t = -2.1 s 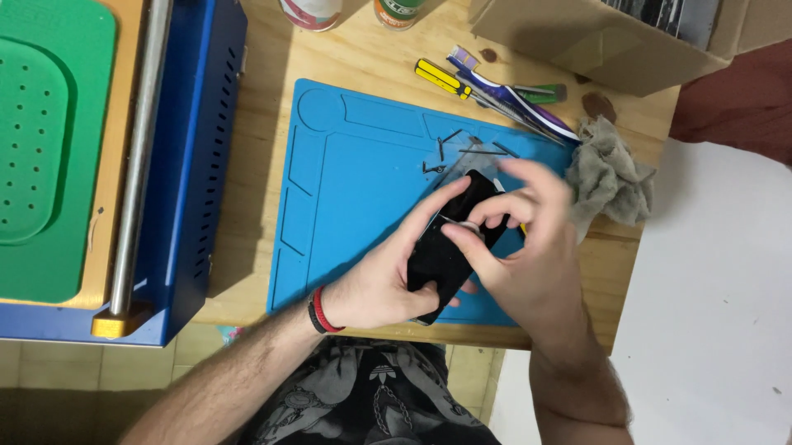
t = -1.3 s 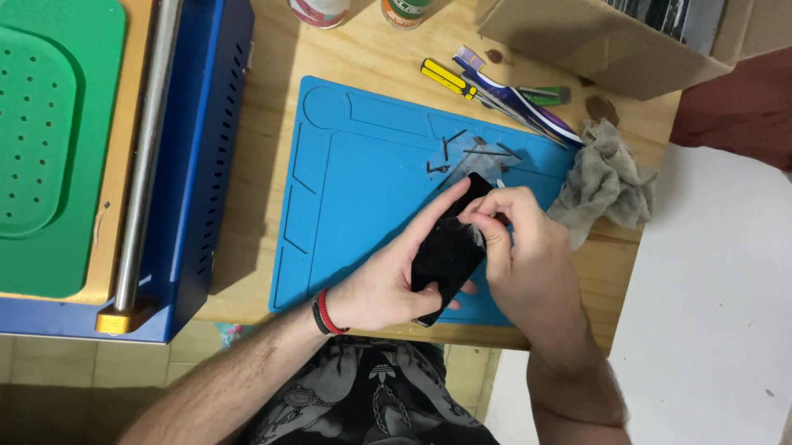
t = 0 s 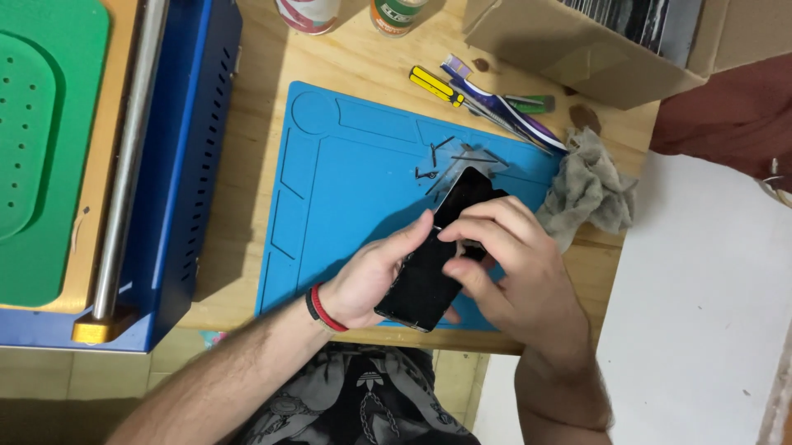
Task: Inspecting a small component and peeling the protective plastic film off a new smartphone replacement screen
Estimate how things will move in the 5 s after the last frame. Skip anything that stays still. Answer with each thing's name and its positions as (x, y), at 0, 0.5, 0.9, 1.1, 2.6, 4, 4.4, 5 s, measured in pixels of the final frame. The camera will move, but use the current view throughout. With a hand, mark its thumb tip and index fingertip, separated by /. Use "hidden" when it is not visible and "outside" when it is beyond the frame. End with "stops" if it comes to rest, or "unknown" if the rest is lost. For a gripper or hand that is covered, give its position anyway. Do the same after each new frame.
left hand: (428, 215)/(464, 258) (429, 219)/(472, 271) (428, 220)/(472, 274) (429, 217)/(474, 273) (425, 216)/(479, 257) (437, 228)/(471, 261) (442, 223)/(477, 259) (439, 215)/(481, 266)
right hand: (445, 256)/(444, 237) (442, 234)/(455, 239) (456, 228)/(465, 227) (469, 225)/(458, 216) (473, 238)/(474, 201) (463, 266)/(470, 241) (466, 235)/(466, 235) (483, 228)/(488, 232)

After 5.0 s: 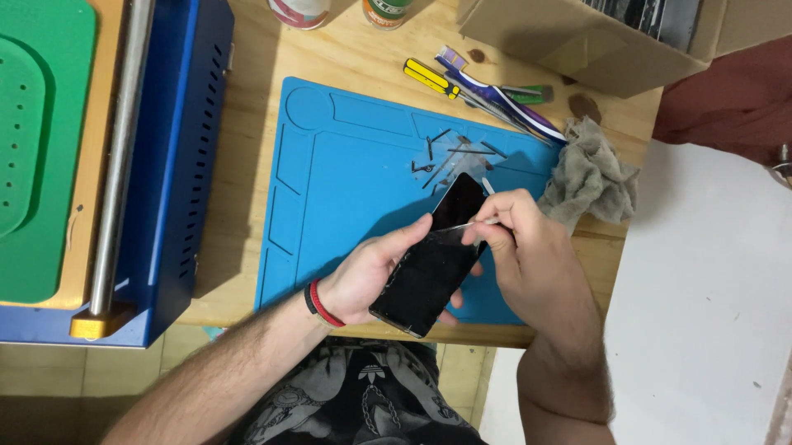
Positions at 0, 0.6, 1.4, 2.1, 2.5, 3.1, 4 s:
clear crumpled plastic film: (462, 227) (456, 237) (443, 230) (461, 224) (457, 227) (449, 229) (465, 225)
left hand: (434, 208)/(479, 259) (424, 215)/(474, 271) (416, 206)/(464, 263) (422, 201)/(473, 250) (423, 213)/(468, 255) (431, 210)/(471, 255) (422, 205)/(475, 255)
right hand: (479, 220)/(484, 224) (473, 231)/(467, 228) (465, 225)/(461, 234) (483, 206)/(479, 214) (477, 224)/(472, 229) (481, 243)/(457, 235) (495, 208)/(479, 206)

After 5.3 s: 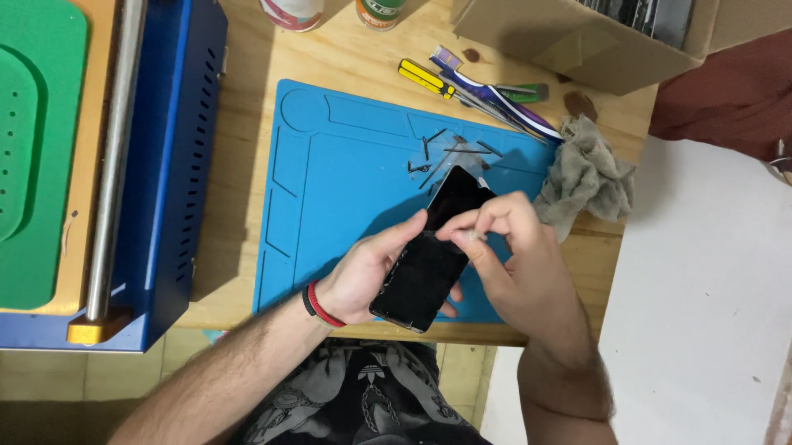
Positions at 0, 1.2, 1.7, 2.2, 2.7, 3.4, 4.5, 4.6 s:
right hand: (459, 232)/(480, 231) (479, 223)/(483, 220) (430, 260)/(447, 250) (473, 235)/(474, 244) (437, 271)/(446, 223) (487, 237)/(489, 248) (481, 245)/(482, 252) (482, 241)/(486, 249)

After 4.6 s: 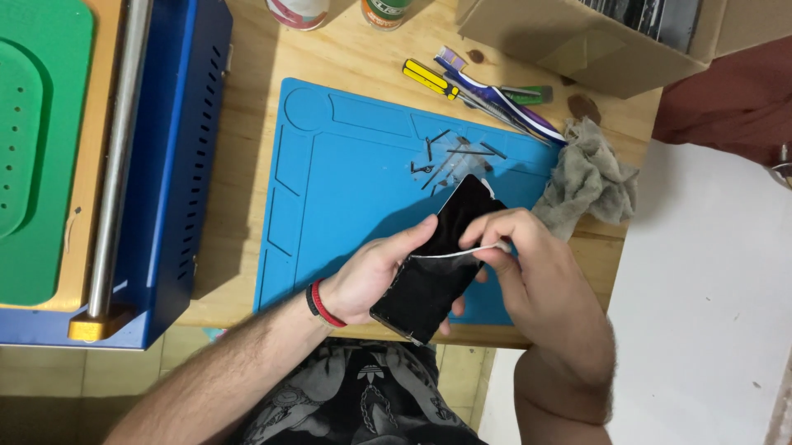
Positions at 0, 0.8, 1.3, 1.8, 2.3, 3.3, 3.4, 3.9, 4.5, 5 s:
black smartphone screen: (442, 260) (441, 259) (444, 259) (441, 256) (437, 253) (433, 247) (433, 246) (438, 256) (437, 249) (435, 246)
clear crumpled plastic film: (468, 253) (456, 265) (469, 253) (457, 268) (460, 264) (466, 253) (465, 254) (462, 274) (466, 259) (469, 257)
left hand: (432, 217)/(479, 277) (430, 216)/(466, 283) (431, 217)/(468, 279) (428, 215)/(464, 291) (424, 210)/(463, 285) (416, 204)/(464, 269) (414, 205)/(465, 258) (422, 217)/(456, 290) (420, 208)/(466, 268) (416, 205)/(463, 265)
right hand: (486, 244)/(490, 252) (467, 262)/(468, 266) (482, 243)/(482, 260) (469, 260)/(464, 266) (482, 255)/(478, 264) (497, 243)/(486, 250) (493, 247)/(482, 247) (488, 306)/(482, 279) (479, 250)/(479, 258) (502, 240)/(490, 256)

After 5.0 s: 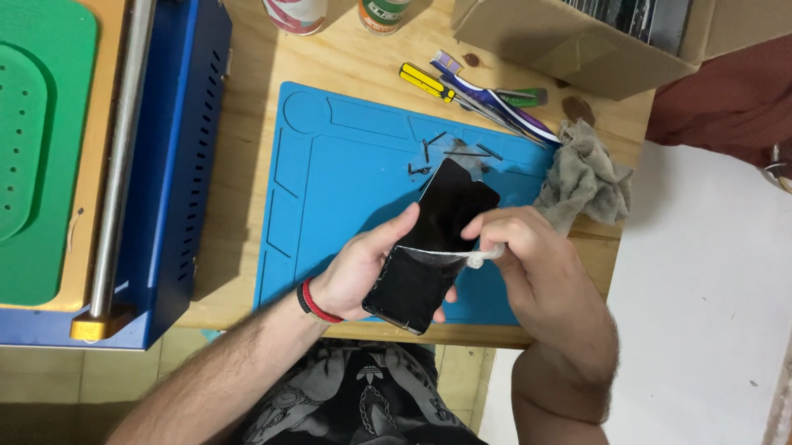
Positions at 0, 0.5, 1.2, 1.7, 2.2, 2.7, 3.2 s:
clear crumpled plastic film: (465, 256) (459, 273) (468, 273) (467, 266) (450, 262) (433, 263) (446, 268)
left hand: (413, 205)/(460, 265) (418, 213)/(455, 258) (430, 222)/(459, 290) (430, 221)/(456, 296) (434, 221)/(463, 256) (432, 218)/(454, 280) (428, 217)/(452, 284)
right hand: (498, 239)/(486, 254) (468, 284)/(484, 278) (432, 263)/(483, 271) (442, 262)/(484, 263) (411, 276)/(424, 242) (445, 256)/(446, 268) (444, 272)/(438, 225)

